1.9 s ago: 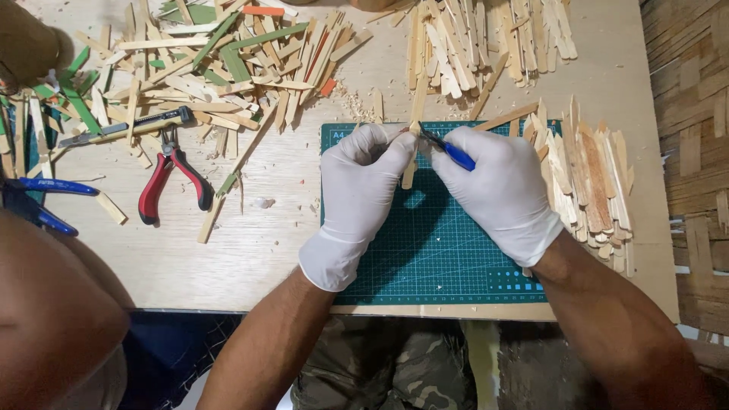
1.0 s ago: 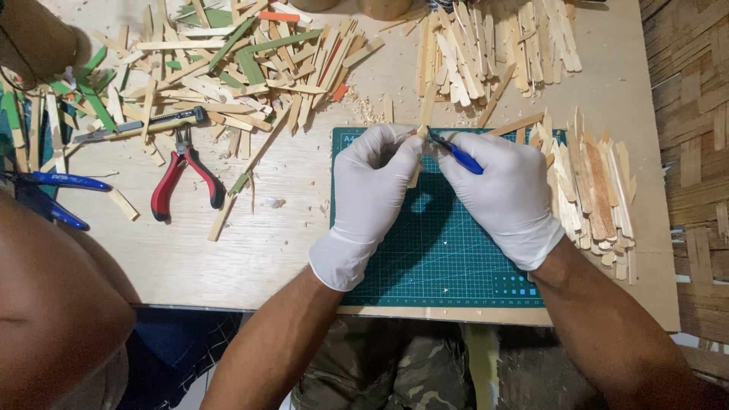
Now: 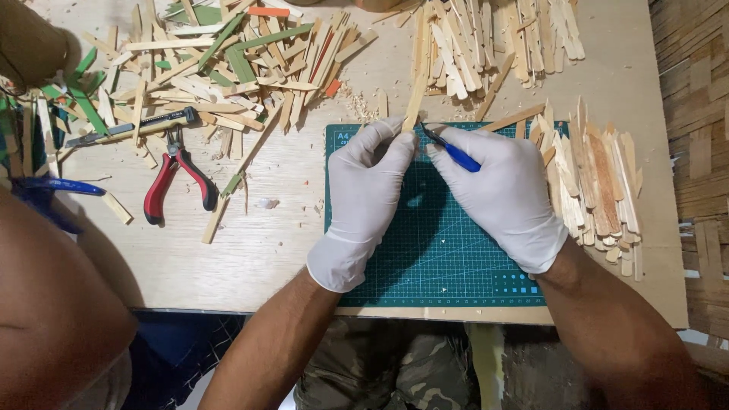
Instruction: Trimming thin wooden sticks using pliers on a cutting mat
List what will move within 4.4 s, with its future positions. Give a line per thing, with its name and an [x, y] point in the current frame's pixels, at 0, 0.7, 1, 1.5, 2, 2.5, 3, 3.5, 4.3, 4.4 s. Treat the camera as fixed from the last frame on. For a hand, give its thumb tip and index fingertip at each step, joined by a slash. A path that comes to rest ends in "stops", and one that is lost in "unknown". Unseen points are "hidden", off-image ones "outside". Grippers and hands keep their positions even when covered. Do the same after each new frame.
blue-handled cutting pliers: [452, 150] [453, 151] [454, 151] [455, 150] [455, 149] [456, 150] [453, 149] [455, 146] [493, 114] [504, 108]
notched wooden stick: [410, 121] [414, 124] [415, 124] [416, 124] [415, 124] [419, 125] [418, 127] [420, 124] [421, 114] [433, 117]
left hand: [416, 135]/[415, 119] [420, 141]/[422, 130] [423, 141]/[421, 126] [418, 143]/[416, 127] [420, 142]/[415, 123] [415, 144]/[412, 128] [415, 143]/[413, 127] [418, 143]/[410, 123] [425, 133]/[410, 130] [428, 139]/[420, 138]
right hand: [435, 145]/[434, 124] [436, 146]/[436, 132] [439, 145]/[438, 133] [438, 147]/[437, 135] [439, 144]/[442, 149] [431, 157]/[453, 169] [437, 143]/[461, 164] [438, 137]/[458, 159] [439, 123]/[445, 125] [444, 115]/[448, 112]

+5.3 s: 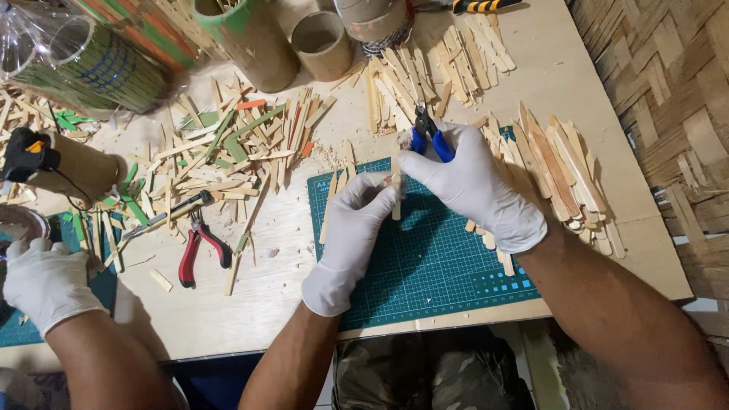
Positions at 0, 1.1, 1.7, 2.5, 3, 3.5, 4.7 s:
blue-handled cutting pliers: [428, 133] [401, 160] [408, 157] [402, 154] [396, 162] [406, 147] [511, 55]
notched wooden stick: [396, 180] [361, 167] [371, 149] [334, 205] hidden hidden hidden
small bunch of notched wooden sticks: hidden hidden hidden hidden [354, 194] [348, 197] [318, 201]
left hand: [402, 183]/[397, 181] [371, 170]/[364, 175] [385, 177]/[376, 176] [329, 226]/[323, 219] [348, 180]/[346, 184] [351, 165]/[336, 161] [323, 210]/[313, 218]
right hand: [398, 154]/[406, 155] [368, 184]/[384, 184] [366, 182]/[386, 187] [380, 172]/[387, 178] [378, 180]/[392, 191] [388, 175]/[401, 184] [481, 58]/[471, 59]

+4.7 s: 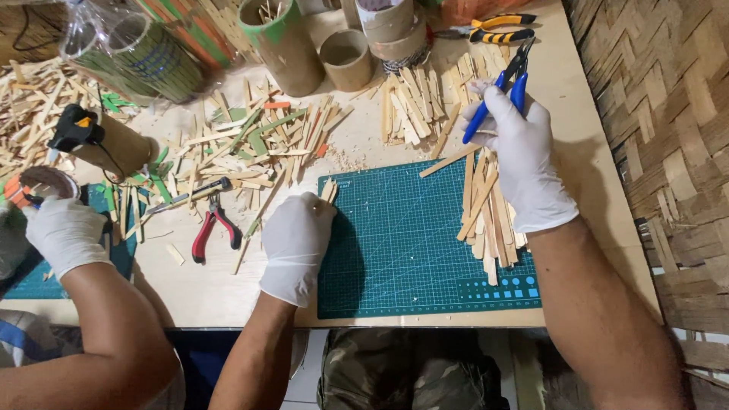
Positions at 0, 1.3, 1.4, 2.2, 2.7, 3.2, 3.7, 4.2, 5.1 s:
blue-handled cutting pliers: [507, 85] [497, 94] [498, 92] [502, 90] [525, 79] [528, 81] [543, 76] [575, 66] [539, 86]
small bunch of notched wooden sticks: [326, 198] [294, 223] [269, 219] [307, 206] [351, 207] [348, 212] [331, 214] [324, 213] [290, 238]
left hand: [330, 207]/[319, 213] [302, 221]/[308, 227] [284, 202]/[276, 232] [304, 214]/[310, 221] [355, 217]/[347, 223] [348, 216]/[340, 229] [321, 219]/[317, 229] [315, 224]/[316, 228] [296, 236]/[290, 245]
right hand: [479, 85]/[473, 85] [477, 101]/[466, 95] [475, 102]/[466, 96] [480, 101]/[471, 91] [505, 82]/[492, 80] [515, 83]/[493, 79] [529, 77]/[509, 76] [549, 62]/[547, 63] [535, 66]/[532, 69]

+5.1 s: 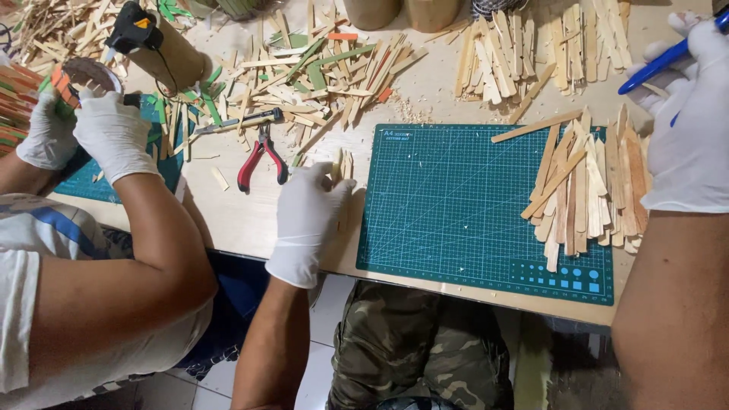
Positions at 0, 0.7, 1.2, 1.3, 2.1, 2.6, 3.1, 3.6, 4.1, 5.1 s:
blue-handled cutting pliers: [681, 51] [723, 39] [654, 83] [639, 100] [676, 114] [678, 105] [596, 77] [654, 118] [691, 88] [595, 85]
pointed wooden stick: hidden hidden hidden hidden hidden hidden [538, 134] [529, 163] [563, 157] [527, 135]
left hand: [349, 180]/[340, 189] [403, 177]/[399, 166] [502, 162]/[489, 162] [497, 160]/[481, 159] [517, 174]/[509, 172] [524, 172]/[522, 161] [544, 172]/[535, 157] [535, 174]/[530, 168] [557, 182]/[556, 159] [528, 159]/[520, 155]
right hand: [687, 24]/[677, 29] [713, 27]/[679, 25] [624, 111]/[629, 119] [609, 130]/[621, 134] [645, 147]/[670, 151] [631, 142]/[646, 141] [528, 102]/[542, 91] [618, 153]/[637, 161] [648, 116]/[654, 129] [539, 108]/[555, 100]

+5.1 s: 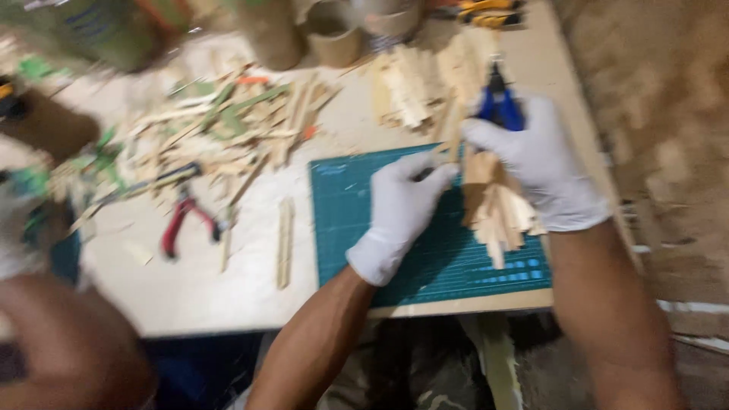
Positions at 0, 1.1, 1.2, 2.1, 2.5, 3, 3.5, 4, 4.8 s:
blue-handled cutting pliers: [498, 99] [431, 150] [431, 148] [429, 148] [443, 134] stops
pointed wooden stick: [452, 148] [271, 235] [263, 233] [251, 226] [351, 169] [254, 228] hidden hidden [277, 234]
left hand: [458, 170]/[450, 167] [271, 252]/[277, 259] [264, 249]/[268, 259] [257, 236]/[254, 235] [362, 190]/[361, 182] [253, 242]/[255, 249] [292, 253]/[282, 251] [291, 254]/[284, 254] [276, 255]/[277, 260]
right hand: [457, 123]/[468, 115] [410, 165]/[411, 164] [409, 164]/[413, 160] [406, 165]/[409, 160] [408, 157]/[419, 153] [412, 154]/[415, 149] stops

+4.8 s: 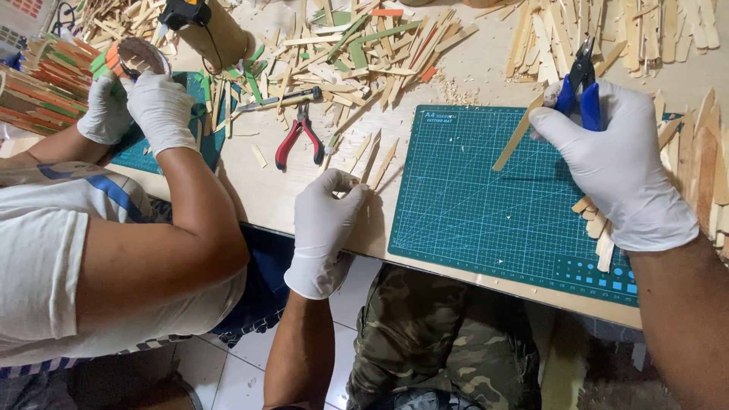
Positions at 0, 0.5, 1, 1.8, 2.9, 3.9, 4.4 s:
blue-handled cutting pliers: [581, 91] [577, 92] [574, 94] [608, 74] [572, 93] [581, 89] [584, 88]
pointed wooden stick: [367, 169] [357, 159] [361, 141] [515, 117] [515, 130] [518, 121] [518, 118]
flat pale wooden stick: [517, 134] [515, 136] [512, 140] [535, 119] [518, 130] [522, 120] [522, 117]
left hand: [361, 188]/[361, 192] [356, 186]/[345, 170] [360, 157]/[358, 168] [506, 141]/[507, 137] [513, 144]/[526, 128] [517, 141]/[525, 124] [515, 139]/[531, 127]
right hand: [531, 112]/[543, 107] [528, 113]/[539, 106] [526, 118]/[535, 113] [539, 101]/[557, 95] [523, 115]/[531, 107] [527, 112]/[539, 99] [530, 109]/[542, 93]

